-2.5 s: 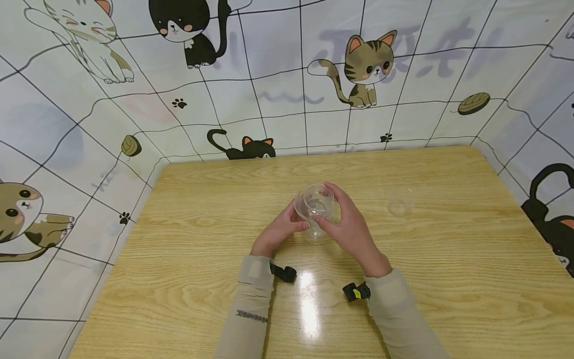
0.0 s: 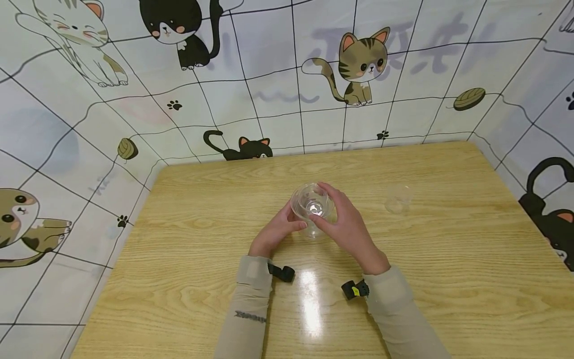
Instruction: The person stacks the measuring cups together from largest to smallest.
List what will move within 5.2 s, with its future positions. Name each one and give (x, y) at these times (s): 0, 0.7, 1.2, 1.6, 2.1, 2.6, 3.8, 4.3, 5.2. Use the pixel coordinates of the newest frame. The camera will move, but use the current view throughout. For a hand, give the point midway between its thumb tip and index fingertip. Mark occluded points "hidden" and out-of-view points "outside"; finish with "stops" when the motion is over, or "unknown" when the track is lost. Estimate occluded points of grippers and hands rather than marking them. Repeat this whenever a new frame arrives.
right hand: (318, 200) (319, 200) (316, 204) (316, 205) (316, 203) (317, 200) (326, 194) (334, 190) (362, 181)

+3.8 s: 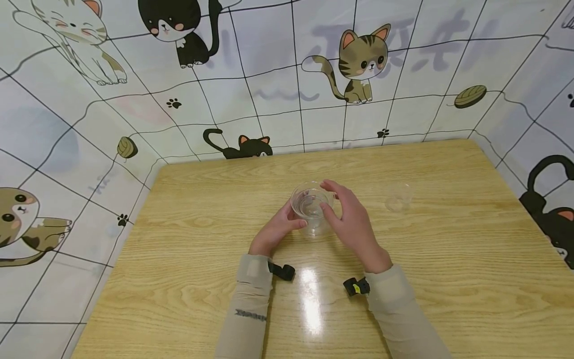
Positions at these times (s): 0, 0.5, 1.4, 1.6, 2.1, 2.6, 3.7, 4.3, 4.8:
right hand: (326, 193) (334, 189) (362, 180) (374, 177) (396, 175) (415, 176) unknown

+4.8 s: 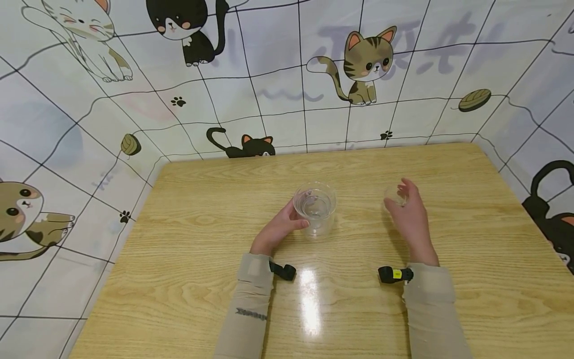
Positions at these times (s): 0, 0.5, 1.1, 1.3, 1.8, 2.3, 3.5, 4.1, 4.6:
small clear plastic measuring cup: (396, 197) (395, 198) (391, 198) (390, 198) (385, 198) (384, 198) (377, 198) stops
right hand: (400, 186) (400, 186) (394, 188) (392, 189) (386, 190) (384, 191) (377, 192) unknown

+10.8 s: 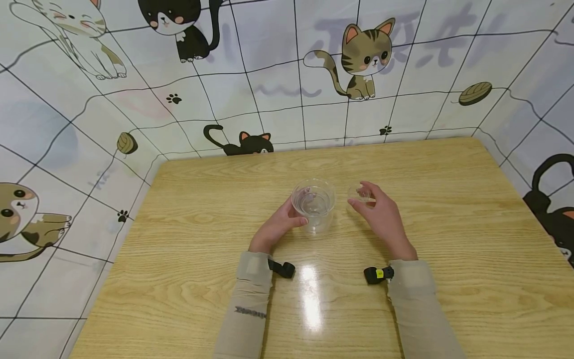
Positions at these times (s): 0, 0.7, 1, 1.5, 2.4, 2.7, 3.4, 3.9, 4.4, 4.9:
small clear plastic measuring cup: (361, 194) (359, 195) (357, 196) (352, 197) (359, 192) (362, 189) (360, 186) (358, 185) (355, 185) (351, 186)
right hand: (360, 191) (359, 191) (357, 192) (352, 193) (359, 188) (361, 185) (359, 182) (357, 181) (354, 182) (350, 183)

